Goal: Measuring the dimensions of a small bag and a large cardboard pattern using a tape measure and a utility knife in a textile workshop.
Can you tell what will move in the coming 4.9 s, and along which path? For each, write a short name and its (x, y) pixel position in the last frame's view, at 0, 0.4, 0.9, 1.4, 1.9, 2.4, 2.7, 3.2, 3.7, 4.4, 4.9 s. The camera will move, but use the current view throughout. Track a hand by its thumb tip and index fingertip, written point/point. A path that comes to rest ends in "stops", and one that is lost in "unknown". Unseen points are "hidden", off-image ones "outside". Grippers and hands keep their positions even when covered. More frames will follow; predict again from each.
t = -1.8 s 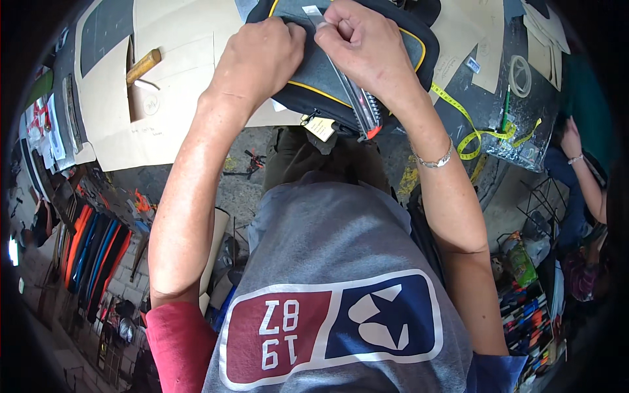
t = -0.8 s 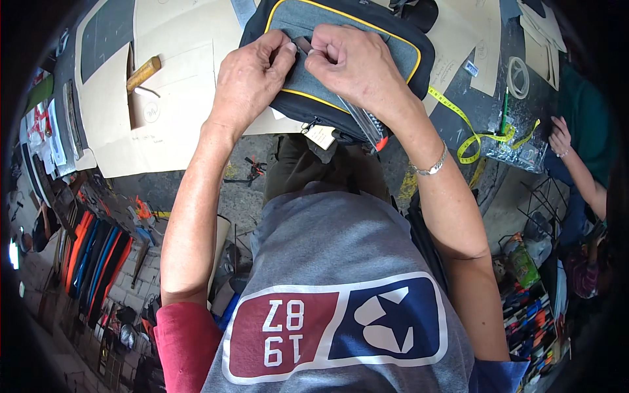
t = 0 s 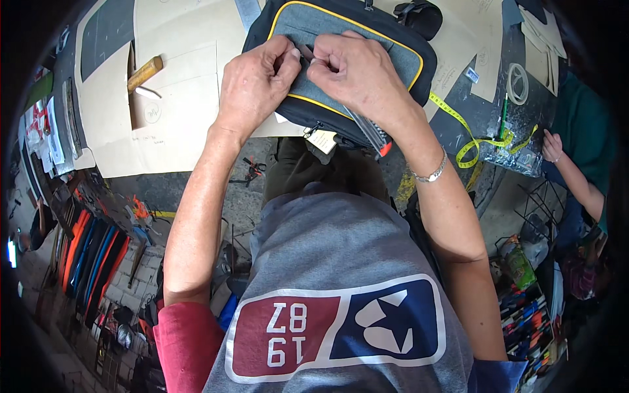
utility knife with red end: (358, 116) (353, 105) (370, 114) (366, 115) (365, 115) (363, 116) (362, 117) (341, 121) (355, 130) stops
small label patch: (297, 57) (294, 61) (291, 66) (288, 68) (286, 69) stops
left hand: (302, 54)/(288, 61) (296, 43)/(270, 64) (298, 48)/(288, 71) (291, 47)/(287, 66) (286, 47)/(286, 65) (284, 45)/(283, 65) (280, 39)/(283, 58) (313, 51)/(283, 59) (293, 49)/(284, 58) (292, 50)/(280, 70) (288, 49)/(281, 69)
right hand: (318, 65)/(335, 62) (330, 49)/(343, 53) (327, 69)/(344, 66) (326, 70)/(343, 68) (325, 72)/(342, 68) (323, 73)/(337, 70) (325, 72)/(339, 72) (331, 55)/(338, 64) (316, 81)/(331, 76) (315, 84)/(330, 80) (315, 84)/(330, 81)

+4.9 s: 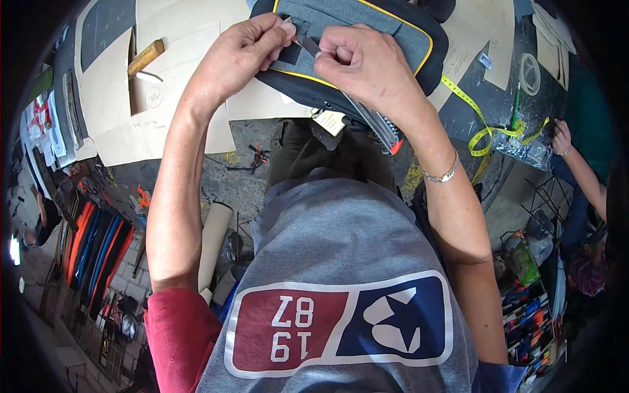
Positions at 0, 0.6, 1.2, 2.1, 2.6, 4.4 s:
small grey and black bag with yellow piping: (348, 49) (346, 43) (346, 45) (348, 46) (350, 47) (364, 50)
utility knife with red end: (365, 112) (346, 95) (346, 97) (346, 85) (358, 89) (363, 86)
small label patch: (290, 46) (291, 44) (292, 46) (293, 49) (293, 51) (310, 29)
left hand: (296, 27)/(288, 48) (291, 31)/(285, 47) (289, 33)/(285, 44) (306, 8)/(274, 46) (291, 29)/(282, 45) (311, 19)/(303, 21)
right hand: (324, 62)/(340, 60) (309, 40)/(327, 39) (306, 42)/(327, 42) (336, 26)/(341, 35) (318, 35)/(340, 37) (333, 26)/(353, 29)

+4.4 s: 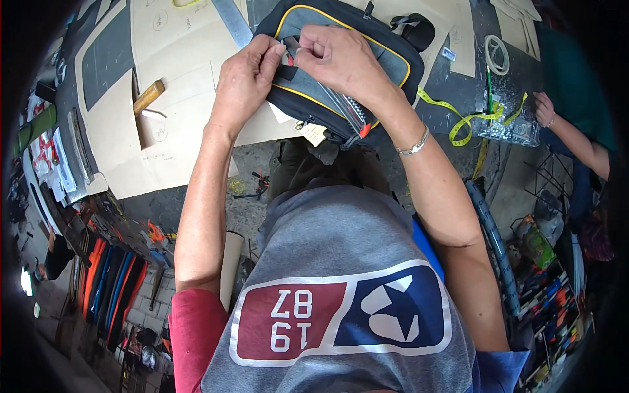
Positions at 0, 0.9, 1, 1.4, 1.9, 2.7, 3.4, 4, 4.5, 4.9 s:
utility knife with red end: (339, 101) (328, 85) (334, 78) (361, 77) (342, 85) (344, 87) (345, 111) (350, 115) (332, 99) (334, 98)
small label patch: (287, 59) (289, 40) (287, 39) (289, 43) (290, 47) (292, 51) (292, 45) (282, 47) stops
left hand: (286, 50)/(280, 53) (297, 24)/(291, 21) (295, 17)/(281, 25) (303, 20)/(270, 30) (293, 29)/(283, 40) (289, 37)/(283, 45) (298, 41)/(280, 43) (286, 39)/(285, 54) (284, 38)/(292, 53) (280, 44)/(282, 59)
right hand: (305, 53)/(323, 53) (323, 35)/(330, 41) (332, 26)/(337, 36) (363, 14)/(351, 21) (314, 40)/(328, 42) (314, 44)/(326, 45) (323, 59)/(333, 65) (316, 70)/(330, 69) (310, 46)/(323, 51) (311, 46)/(323, 50)

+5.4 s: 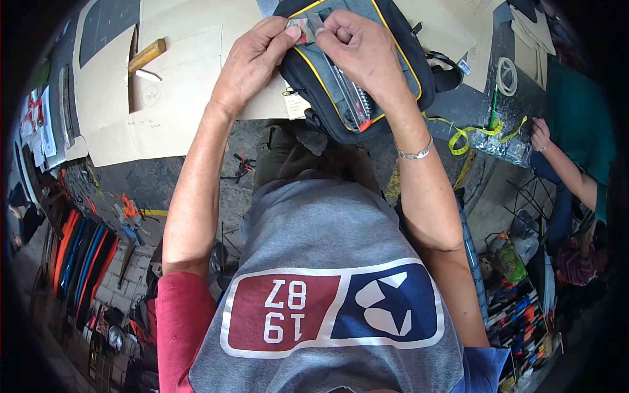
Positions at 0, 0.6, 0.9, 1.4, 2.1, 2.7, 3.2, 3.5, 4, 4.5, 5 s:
utility knife with red end: (347, 84) (348, 83) (350, 102) (353, 110) (353, 111) (350, 111) (350, 90) (348, 90) (346, 89) (351, 89) (365, 64)
left hand: (296, 30)/(295, 44) (291, 32)/(293, 46) (332, 24)/(295, 43) (307, 36)/(291, 48) (305, 34)/(302, 45) (311, 32)/(300, 31) (305, 34)/(304, 32) (303, 38)/(302, 35) (301, 44)/(298, 40) (297, 54)/(294, 45) outside/(302, 34)
right hand: (324, 33)/(338, 38) (333, 32)/(345, 42) (344, 44)/(351, 53) (326, 63)/(341, 62) (328, 64)/(342, 64) (334, 56)/(348, 63) (322, 41)/(339, 43) (321, 41)/(337, 44) (319, 40)/(335, 43) (316, 45)/(330, 43) (366, 9)/(371, 21)

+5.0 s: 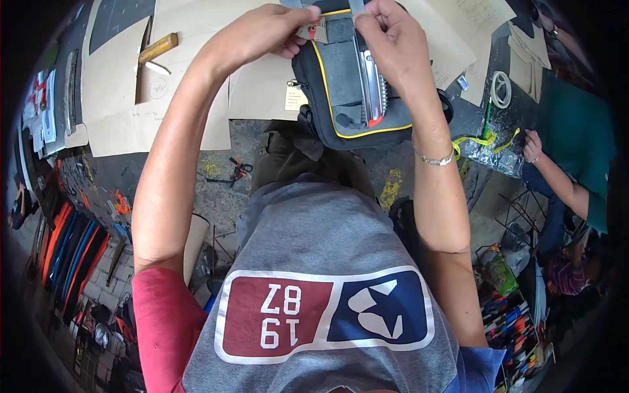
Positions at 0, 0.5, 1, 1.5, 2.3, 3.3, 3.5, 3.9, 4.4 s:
utility knife with red end: (368, 73) (365, 76) (369, 88) (370, 90) (378, 89) (381, 85) (381, 85) (383, 85) (375, 103)
small label patch: (313, 29) (317, 40) (317, 51) (317, 53) (315, 63) (314, 71) (313, 72) (314, 75) (308, 63)
left hand: (322, 7)/(311, 40) (326, 35)/(307, 44) (319, 42)/(314, 44) (319, 46)/(315, 43) (316, 54)/(312, 51) (317, 62)/(315, 57) (315, 63)/(314, 59) (318, 67)/(317, 63) (303, 45)/(299, 46)
right hand: (372, 21)/(376, 33) (351, 25)/(359, 33) (336, 46)/(355, 44) (335, 48)/(353, 45) (342, 51)/(357, 50) (347, 54)/(360, 51) (347, 55)/(359, 50) (350, 57)/(365, 52) (348, 60)/(363, 62)

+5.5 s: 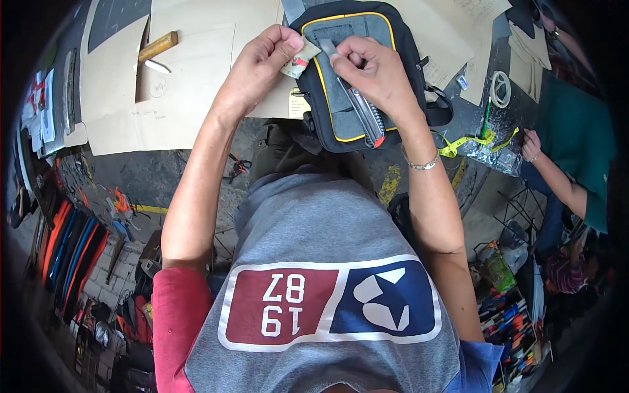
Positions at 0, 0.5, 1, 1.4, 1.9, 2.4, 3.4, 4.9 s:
small grey and black bag with yellow piping: (358, 77) (358, 77) (358, 77) (358, 77) (358, 77) (358, 77) (367, 73) (371, 42)
utility knife with red end: (358, 103) (360, 104) (360, 103) outside outside outside outside hidden
small label patch: (300, 59) (288, 57) (275, 54) outside outside outside outside outside
right hand: (337, 60)/(345, 61) (336, 61)/(348, 62) (334, 61)/(346, 61) outside outside outside (374, 129)/(381, 154) (344, 97)/(351, 86)

